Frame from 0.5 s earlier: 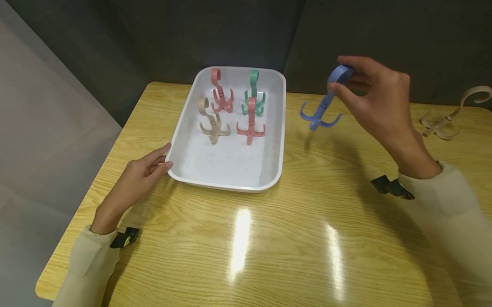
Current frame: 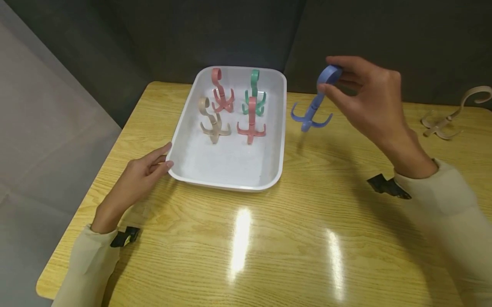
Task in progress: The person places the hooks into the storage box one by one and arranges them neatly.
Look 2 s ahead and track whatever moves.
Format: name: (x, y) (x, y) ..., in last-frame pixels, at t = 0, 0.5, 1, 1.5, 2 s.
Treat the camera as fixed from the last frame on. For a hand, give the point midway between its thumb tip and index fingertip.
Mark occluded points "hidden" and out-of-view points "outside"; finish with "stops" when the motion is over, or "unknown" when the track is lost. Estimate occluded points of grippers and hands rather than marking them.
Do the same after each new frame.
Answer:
blue plastic hook: (314, 105) (300, 109) (284, 112) (262, 127) (243, 139)
right hand: (329, 77) (314, 80) (294, 86) (266, 105) (244, 120)

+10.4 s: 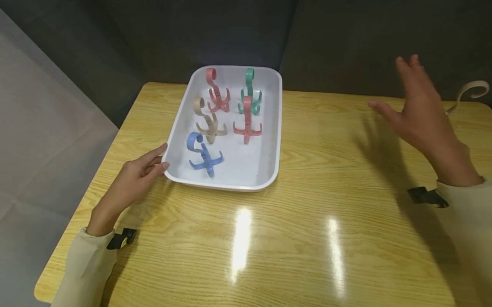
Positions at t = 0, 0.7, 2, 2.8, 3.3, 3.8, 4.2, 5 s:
beige plastic hook: (457, 104) (457, 104) (457, 104) (443, 115) (441, 114) (435, 112) (424, 107) (411, 94)
right hand: (390, 83) (436, 82) (468, 85) (477, 80) (472, 83) (464, 79) (457, 72) (438, 61)

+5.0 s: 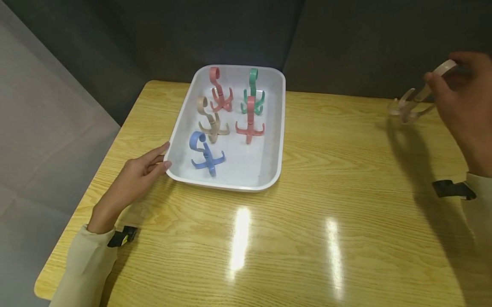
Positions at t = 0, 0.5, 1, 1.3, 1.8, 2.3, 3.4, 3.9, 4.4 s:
beige plastic hook: (418, 97) (403, 95) (383, 101) (373, 99) (344, 102) (311, 111) (262, 136) (249, 149) (247, 156)
right hand: (443, 64) (430, 59) (404, 68) (391, 69) (358, 72) (319, 84) (264, 117) (249, 134) (245, 141)

